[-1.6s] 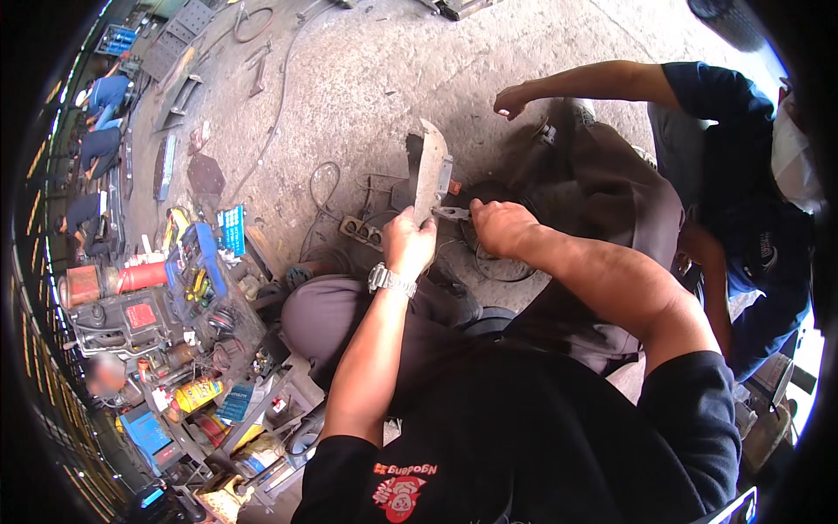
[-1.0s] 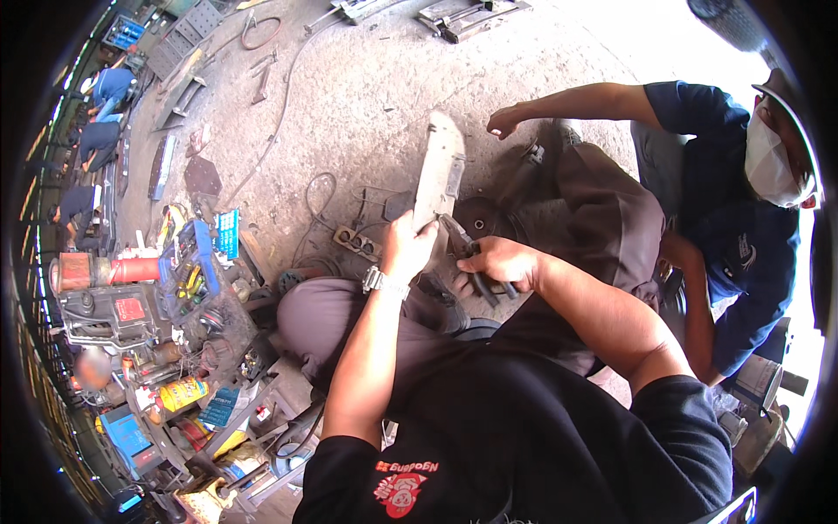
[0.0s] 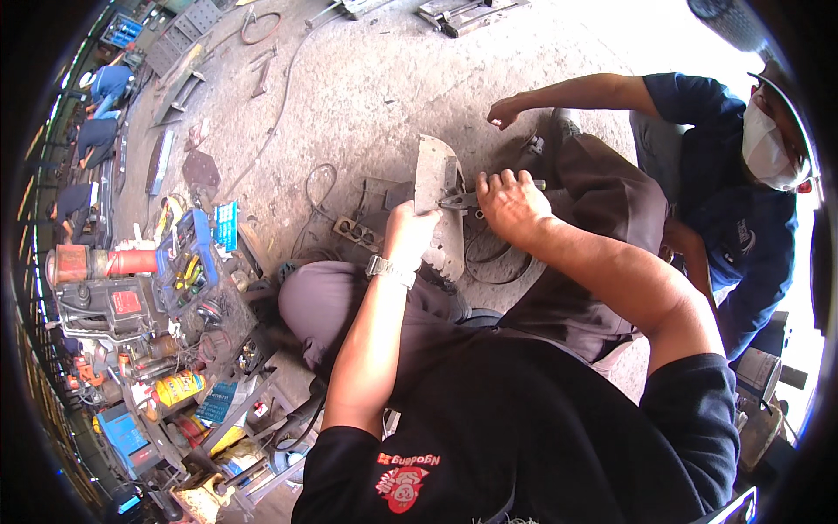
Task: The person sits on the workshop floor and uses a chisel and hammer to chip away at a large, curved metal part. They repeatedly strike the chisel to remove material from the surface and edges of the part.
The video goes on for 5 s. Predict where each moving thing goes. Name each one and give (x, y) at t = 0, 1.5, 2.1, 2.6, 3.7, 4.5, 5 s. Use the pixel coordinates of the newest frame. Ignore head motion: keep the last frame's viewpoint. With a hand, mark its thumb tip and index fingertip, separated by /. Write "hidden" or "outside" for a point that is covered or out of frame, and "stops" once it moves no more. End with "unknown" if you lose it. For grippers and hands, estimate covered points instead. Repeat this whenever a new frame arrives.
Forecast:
worn gray welding mask shell: (439, 199) (426, 162) (443, 191) (441, 195) (401, 145) (389, 188) (367, 186)
metal pliers: (474, 199) (466, 215) (464, 204) (460, 208) (470, 210) (482, 147) (447, 196)
left hand: (436, 212)/(434, 211) (430, 203)/(432, 197) (443, 210)/(439, 215) (435, 206)/(436, 214) (418, 186)/(423, 173) (414, 200)/(413, 184) (431, 204)/(425, 190)
right hand: (491, 201)/(487, 179) (457, 231)/(469, 234) (469, 224)/(477, 205) (472, 229)/(473, 212) (458, 225)/(464, 225) (472, 165)/(490, 148) (452, 230)/(443, 200)

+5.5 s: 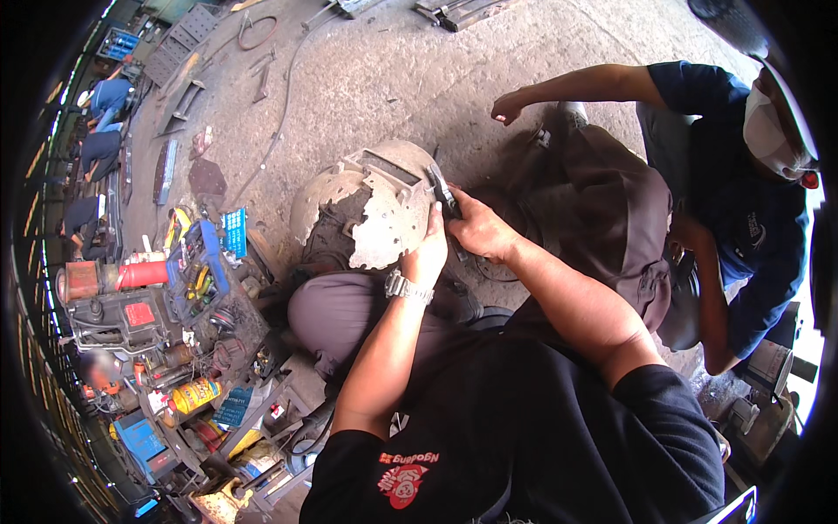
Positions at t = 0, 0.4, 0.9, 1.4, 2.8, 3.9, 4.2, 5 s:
worn gray welding mask shell: (373, 200) (376, 199) (386, 201) (384, 179) (408, 170) (407, 162) (404, 156) (404, 149)
metal pliers: (448, 196) (450, 198) (480, 181) (482, 187) (482, 182) (479, 174) stops
left hand: (439, 209)/(427, 194) (440, 211)/(431, 195) (412, 206)/(405, 194) (415, 204)/(407, 189) (411, 212)/(407, 200) (411, 213)/(401, 193) (406, 210)/(400, 195) (394, 206)/(391, 189)
right hand: (449, 224)/(443, 188) (449, 221)/(453, 194) (474, 200)/(484, 188) (457, 189)/(459, 184) (457, 197)/(465, 184) (455, 195)/(468, 177) stops

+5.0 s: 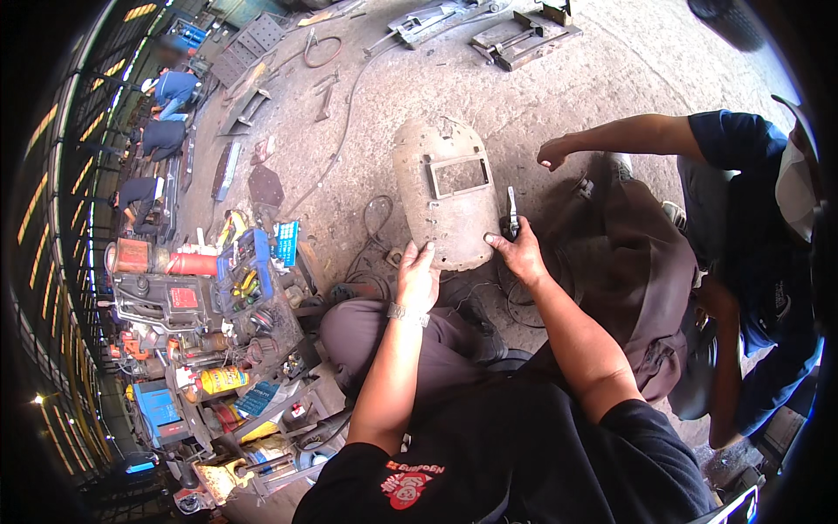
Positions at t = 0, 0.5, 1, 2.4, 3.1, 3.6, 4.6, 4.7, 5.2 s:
worn gray welding mask shell: (445, 191) (448, 191) (452, 194) (363, 174) (370, 189) (383, 188) (433, 222) (440, 225) (443, 265)
metal pliers: (512, 219) (511, 220) (510, 223) (519, 273) hidden hidden hidden hidden hidden
orange pistol-grip soldering iron: hidden hidden hidden (481, 219) (480, 220) (483, 222) (483, 150) (484, 156) (481, 181)
left hand: (430, 245)/(429, 228) (432, 244)/(431, 227) (433, 245)/(433, 229) (354, 213)/(356, 198) (354, 220)/(357, 212) (364, 225)/(364, 215) (413, 296)/(414, 283) (425, 300)/(423, 290) (449, 267)/(450, 246)
right hand: (486, 237)/(507, 222) (485, 239)/(504, 225) (485, 240)/(502, 226) (514, 284)/(524, 277) (500, 251)/(506, 236) (500, 241)/(502, 233) (476, 174)/(476, 170) (474, 181)/(476, 181) (466, 199)/(480, 203)

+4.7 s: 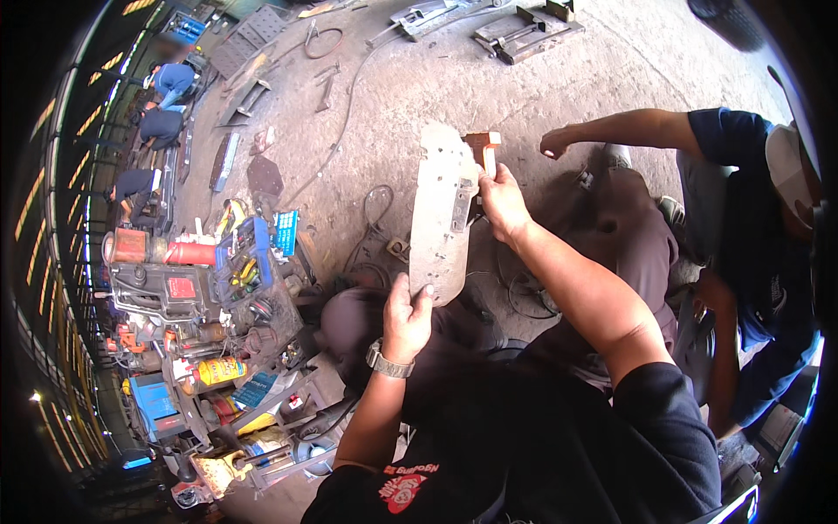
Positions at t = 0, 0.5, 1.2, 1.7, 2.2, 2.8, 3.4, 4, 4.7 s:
worn gray welding mask shell: (443, 212) (445, 253) (446, 249) (394, 219) (358, 179) (352, 166) (352, 184) (340, 173) (342, 175)
orange pistol-grip soldering iron: (486, 145) (483, 170) (470, 165) (454, 177) (467, 158) (480, 156) (472, 159) (492, 155) (439, 230)
left hand: (428, 287)/(427, 277) (452, 253)/(453, 233) (448, 248)/(446, 235) (428, 234)/(417, 216) (413, 231)/(407, 198) (373, 225)/(354, 201) (374, 214)/(347, 192) (362, 202)/(341, 188) (365, 205)/(342, 192)
right hand: (476, 170)/(478, 170) (468, 188)/(482, 192) (462, 186)/(478, 184) (442, 209)/(466, 206) (446, 193)/(461, 181) (456, 193)/(457, 164) (452, 187)/(449, 161) (471, 191)/(475, 177) (457, 245)/(459, 234)

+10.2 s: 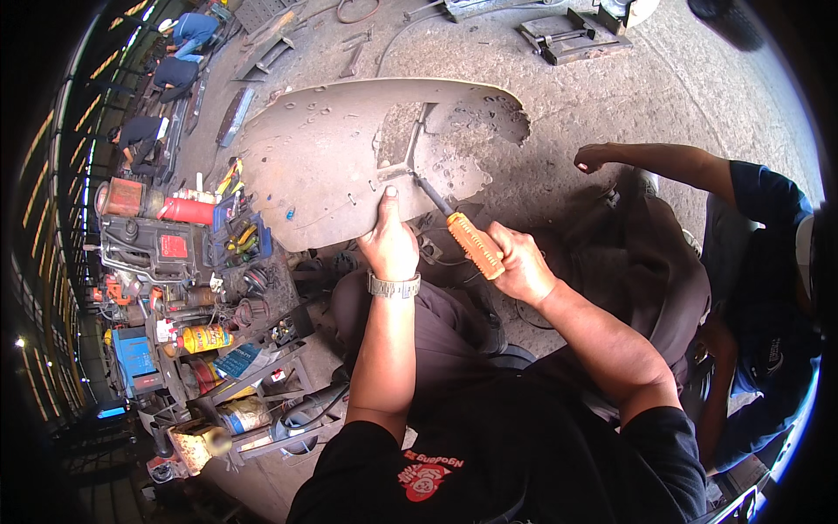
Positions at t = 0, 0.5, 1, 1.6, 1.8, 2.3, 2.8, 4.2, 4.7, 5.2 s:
orange pistol-grip soldering iron: (467, 236) (466, 238) (471, 233) (470, 235) (470, 235) (487, 233) (478, 236) (480, 239) (474, 239) (473, 240)

